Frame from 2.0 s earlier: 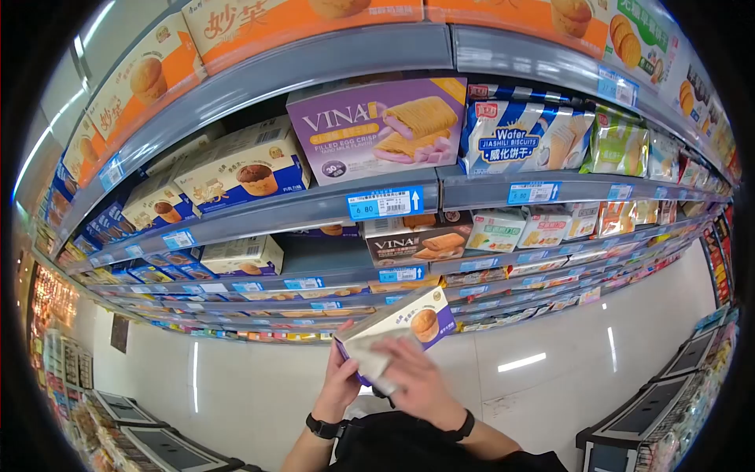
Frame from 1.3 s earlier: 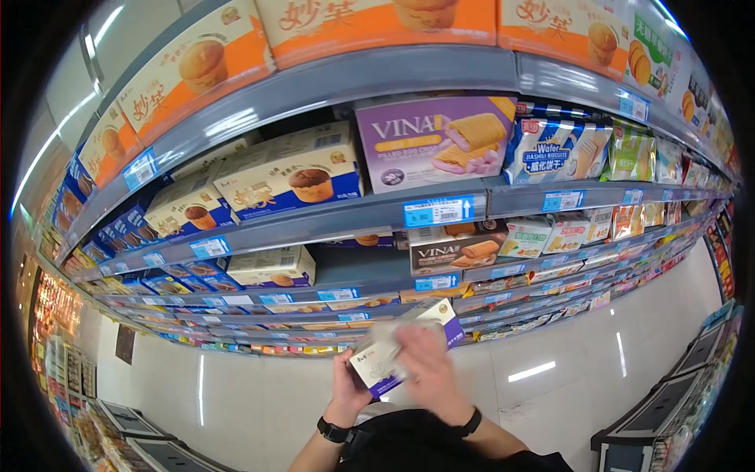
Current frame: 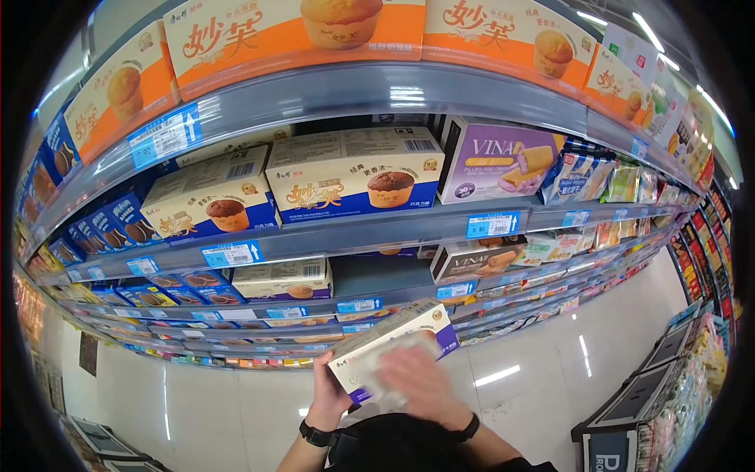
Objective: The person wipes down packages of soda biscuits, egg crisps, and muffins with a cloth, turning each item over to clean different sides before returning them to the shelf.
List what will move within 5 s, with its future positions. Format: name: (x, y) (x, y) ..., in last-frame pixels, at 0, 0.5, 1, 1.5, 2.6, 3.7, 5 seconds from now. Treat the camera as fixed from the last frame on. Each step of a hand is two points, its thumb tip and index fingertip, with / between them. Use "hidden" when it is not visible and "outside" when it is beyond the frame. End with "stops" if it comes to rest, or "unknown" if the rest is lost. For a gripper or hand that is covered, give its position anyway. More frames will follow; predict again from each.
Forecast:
cream and purple muffin box: (393, 350) (393, 344) (405, 366) (401, 355) (388, 361) (384, 369) (372, 377)
pale gray cleaning cloth: (389, 368) (373, 396) (454, 319) (454, 318) (363, 398) (437, 329) (401, 342)
left hand: (327, 352)/(358, 340) (326, 353)/(357, 343) (332, 365)/(358, 350) (357, 383)/(372, 351) (359, 371)/(350, 352) (361, 383)/(346, 353) (381, 404)/(358, 356)
right hand: (402, 384)/(385, 371) (399, 402)/(377, 398) (462, 335)/(456, 326) (453, 345)/(457, 331) (384, 404)/(365, 390) (448, 344)/(435, 332) (409, 366)/(404, 347)

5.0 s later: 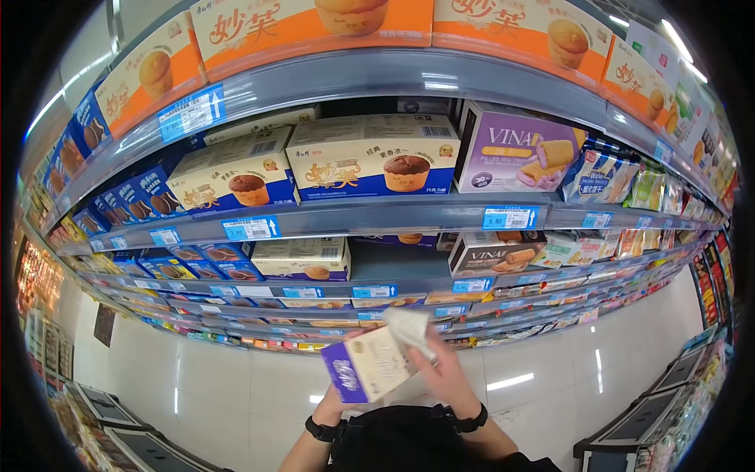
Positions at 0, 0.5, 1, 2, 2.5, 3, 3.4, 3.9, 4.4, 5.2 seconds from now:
cream and purple muffin box: (377, 362) (378, 367) (371, 354) (399, 378) (402, 374) (383, 352) (376, 338) (368, 336) (358, 340) (383, 349)
pale gray cleaning cloth: (409, 329) (405, 332) (415, 333) (392, 364) (401, 349) (440, 330) (430, 337) (407, 353) (433, 336) (438, 392)
left hand: (384, 390)/(366, 339) (384, 394)/(369, 340) (386, 387)/(372, 347) (392, 397)/(380, 342) (397, 394)/(388, 343) (392, 384)/(370, 336) (350, 360)/(362, 330) (346, 346)/(371, 332) (351, 354)/(364, 330) (375, 378)/(371, 336)
right hand: (415, 354)/(412, 334) (409, 359)/(405, 341) (419, 359)/(413, 342) (407, 380)/(398, 360) (417, 374)/(405, 352) (448, 351)/(442, 338) (441, 341)/(422, 338) (416, 374)/(409, 351) (426, 361)/(424, 337) (449, 343)/(428, 344)

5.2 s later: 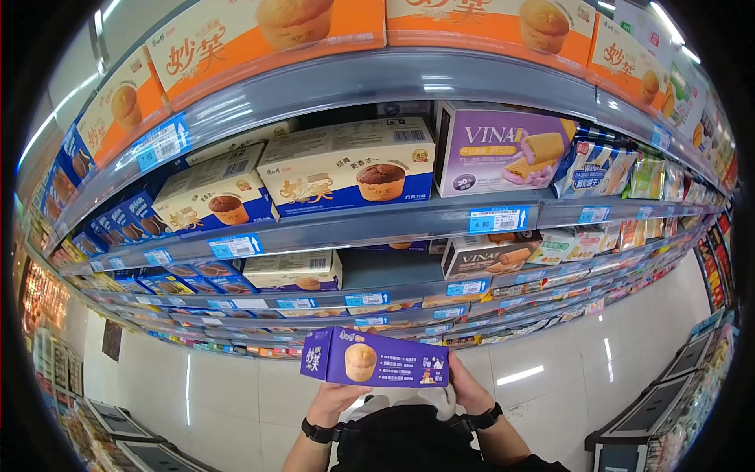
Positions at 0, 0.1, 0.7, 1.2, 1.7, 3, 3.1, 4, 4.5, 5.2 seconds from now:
cream and purple muffin box: (375, 359) (378, 354) (386, 339) (395, 308) (395, 269) stops
pale gray cleaning cloth: (434, 399) (438, 396) (448, 372) (442, 355) (425, 335) (405, 335) (399, 339) (287, 339) (286, 349) (311, 330)
left hand: (367, 388)/(360, 347) (359, 379)/(355, 342) (315, 345)/(336, 320) (347, 328)/(336, 303) (344, 303)/(337, 282) (407, 350)/(390, 324) (393, 348)/(373, 322) (284, 341)/(281, 325) (283, 363)/(279, 354) (268, 317)/(253, 283)
right hand: (444, 350)/(423, 351) (445, 353)/(423, 349) (440, 367)/(449, 319) (449, 332)/(455, 301) (431, 311)/(453, 276) (414, 321)/(414, 300) (404, 328)/(403, 303) (301, 341)/(305, 327) (297, 344)/(297, 330) (312, 336)/(317, 322)

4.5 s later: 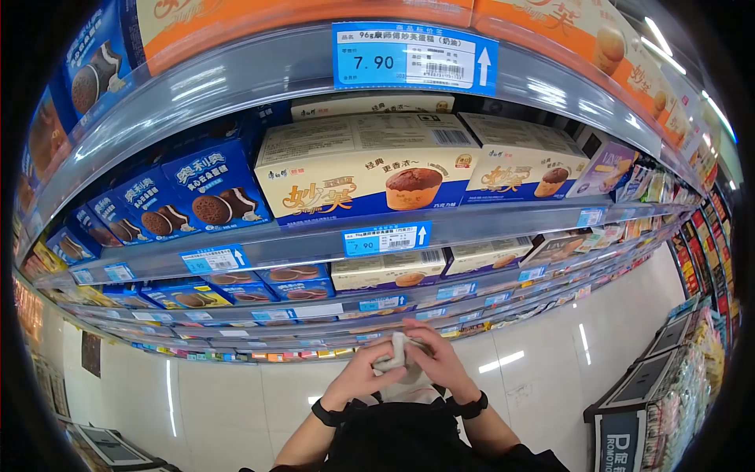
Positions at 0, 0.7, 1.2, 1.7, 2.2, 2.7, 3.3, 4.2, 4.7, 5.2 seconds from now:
cream and purple muffin box: (388, 270) (388, 270) (388, 270) (391, 273) (409, 321) (390, 346) (384, 343) (382, 335) (390, 340) (390, 338)
pale gray cleaning cloth: (401, 358) (421, 330) (415, 308) (420, 313) (457, 343) (481, 336) (423, 335) (388, 365) (412, 353) (380, 387)
left hand: (404, 374)/(396, 365) (386, 324)/(363, 286) (366, 313)/(350, 281) (361, 327)/(336, 297) (358, 348)/(336, 306) (326, 364)/(357, 323) (311, 340)/(354, 323) (302, 340)/(341, 319) (314, 346)/(352, 325) (308, 347)/(350, 324)
right hand: (410, 349)/(408, 333) (426, 337)/(426, 320) (428, 320)/(431, 303) (432, 326)/(436, 310) (467, 348)/(467, 325) (487, 340)/(492, 323) (432, 364)/(423, 342) (410, 383)/(390, 373) (425, 377)/(413, 365) (408, 400)/(390, 395)

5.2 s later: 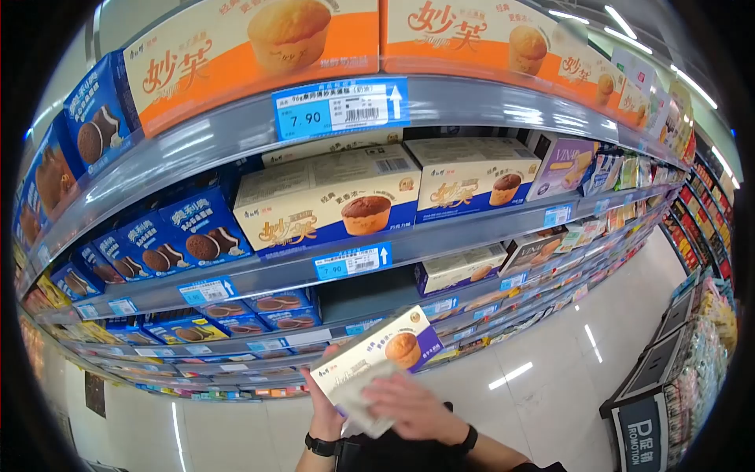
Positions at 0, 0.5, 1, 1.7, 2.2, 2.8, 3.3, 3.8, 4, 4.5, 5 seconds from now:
cream and purple muffin box: (376, 356) (398, 358) (401, 358) (392, 353) (393, 359) (390, 365) (395, 358) (391, 366) (387, 365) (388, 354) (380, 357)
pale gray cleaning cloth: (366, 399) (469, 324) (421, 349) (355, 396) (350, 402) (388, 371) (456, 330) (463, 339) (457, 339) (388, 359) (421, 322)
left hand: (298, 368)/(336, 346) (319, 363)/(352, 347) (387, 395)/(361, 361) (377, 396)/(345, 366) (375, 403)/(345, 369) (372, 404)/(341, 367) (344, 384)/(339, 352) (308, 365)/(364, 356) (312, 365)/(347, 354) (346, 379)/(353, 343) (322, 364)/(344, 352)
right hand: (395, 410)/(375, 405) (464, 346)/(469, 327) (438, 372)/(437, 355) (387, 400)/(374, 386) (385, 407)/(371, 393) (407, 393)/(396, 379) (456, 346)/(452, 326) (467, 348)/(459, 328) (467, 348)/(460, 330) (407, 381)/(401, 367) (421, 351)/(422, 335)

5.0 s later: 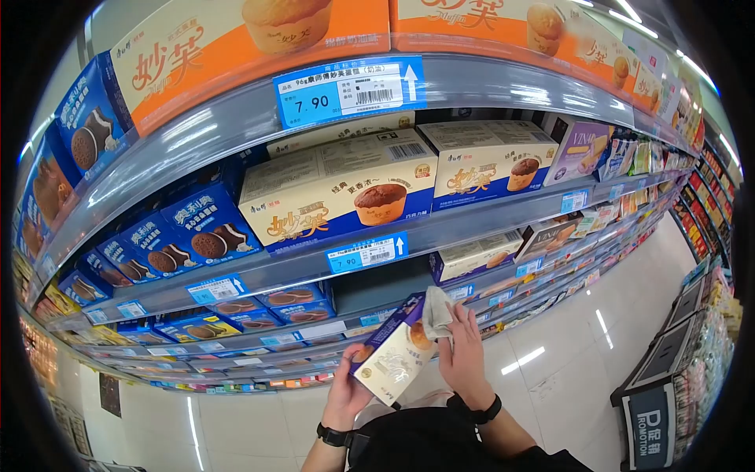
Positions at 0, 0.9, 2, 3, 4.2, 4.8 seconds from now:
cream and purple muffin box: (396, 349) (388, 347) (393, 352) (388, 344) (395, 380) (366, 371)
pale gray cleaning cloth: (438, 313) (384, 378) (467, 326) (407, 353) (394, 357) (465, 322)
left hand: (337, 358)/(360, 345) (321, 355)/(344, 341) (354, 370)/(338, 339) (375, 374)/(320, 344) (404, 409)/(349, 334) (300, 363)/(315, 340)
right hand: (438, 343)/(439, 326) (408, 390)/(388, 375) (470, 344)/(471, 326) (424, 379)/(410, 362) (425, 372)/(410, 361) (472, 338)/(473, 321)

